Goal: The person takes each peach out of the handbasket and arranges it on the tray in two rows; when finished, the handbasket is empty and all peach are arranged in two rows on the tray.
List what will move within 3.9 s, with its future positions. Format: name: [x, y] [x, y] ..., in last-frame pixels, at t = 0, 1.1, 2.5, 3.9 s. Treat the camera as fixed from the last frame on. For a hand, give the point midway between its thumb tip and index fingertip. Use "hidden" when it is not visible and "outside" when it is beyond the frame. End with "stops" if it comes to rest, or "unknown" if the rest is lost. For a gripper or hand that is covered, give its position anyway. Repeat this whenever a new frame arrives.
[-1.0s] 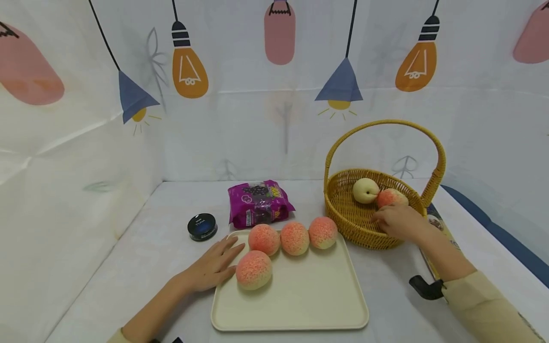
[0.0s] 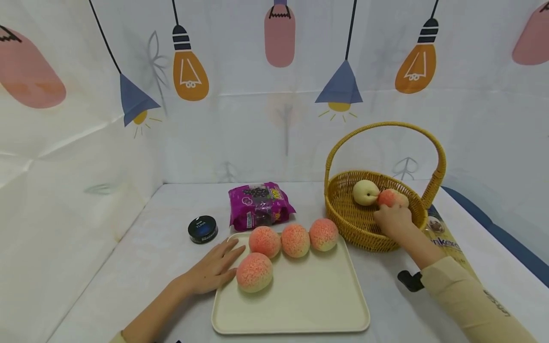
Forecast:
pink and cream peach: hidden [369, 205] [323, 229] [288, 270]
right hand: [385, 224] [363, 208] [312, 236] [282, 281]

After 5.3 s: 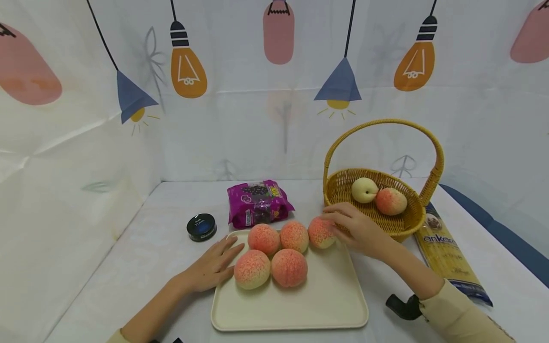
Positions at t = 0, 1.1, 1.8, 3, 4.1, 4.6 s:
pink and cream peach: [390, 201] hidden hidden [390, 197] [386, 193] [380, 194]
right hand: [327, 226] [379, 206] [384, 210] [383, 207] [376, 198] [374, 198]

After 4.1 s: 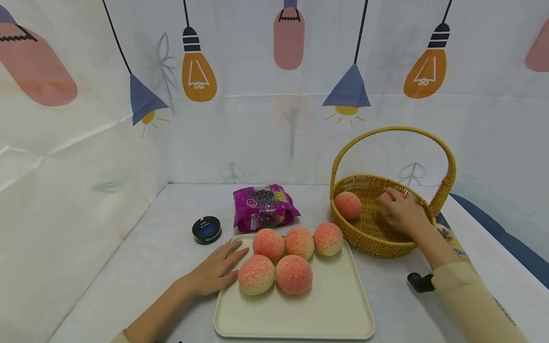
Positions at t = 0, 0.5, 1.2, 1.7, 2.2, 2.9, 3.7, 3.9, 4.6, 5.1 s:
pink and cream peach: [394, 200] [388, 201] [370, 204] [352, 222] [339, 244] [322, 266] [317, 273] stops
right hand: [384, 205] [382, 205] [365, 209] [346, 229] [333, 251] [318, 277] [318, 269] [328, 253] [341, 215] [350, 215]

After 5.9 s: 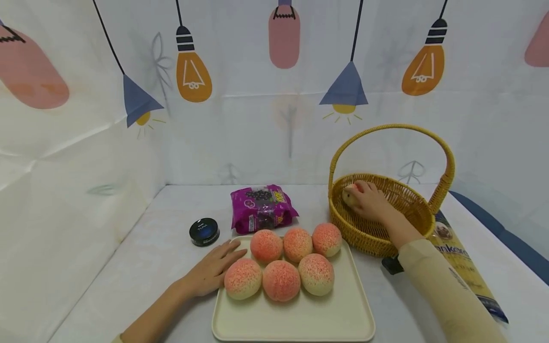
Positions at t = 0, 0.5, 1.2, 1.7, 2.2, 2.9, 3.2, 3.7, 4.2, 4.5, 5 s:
pink and cream peach: [353, 196] [353, 194] [356, 201] [355, 209] [355, 211] [356, 211] [359, 205] [358, 201] [355, 221] [353, 242] [351, 262]
right hand: [353, 199] [352, 198] [352, 196] [352, 198] [347, 206] [354, 209] [354, 204] [351, 206] [346, 229] [347, 251] [343, 273]

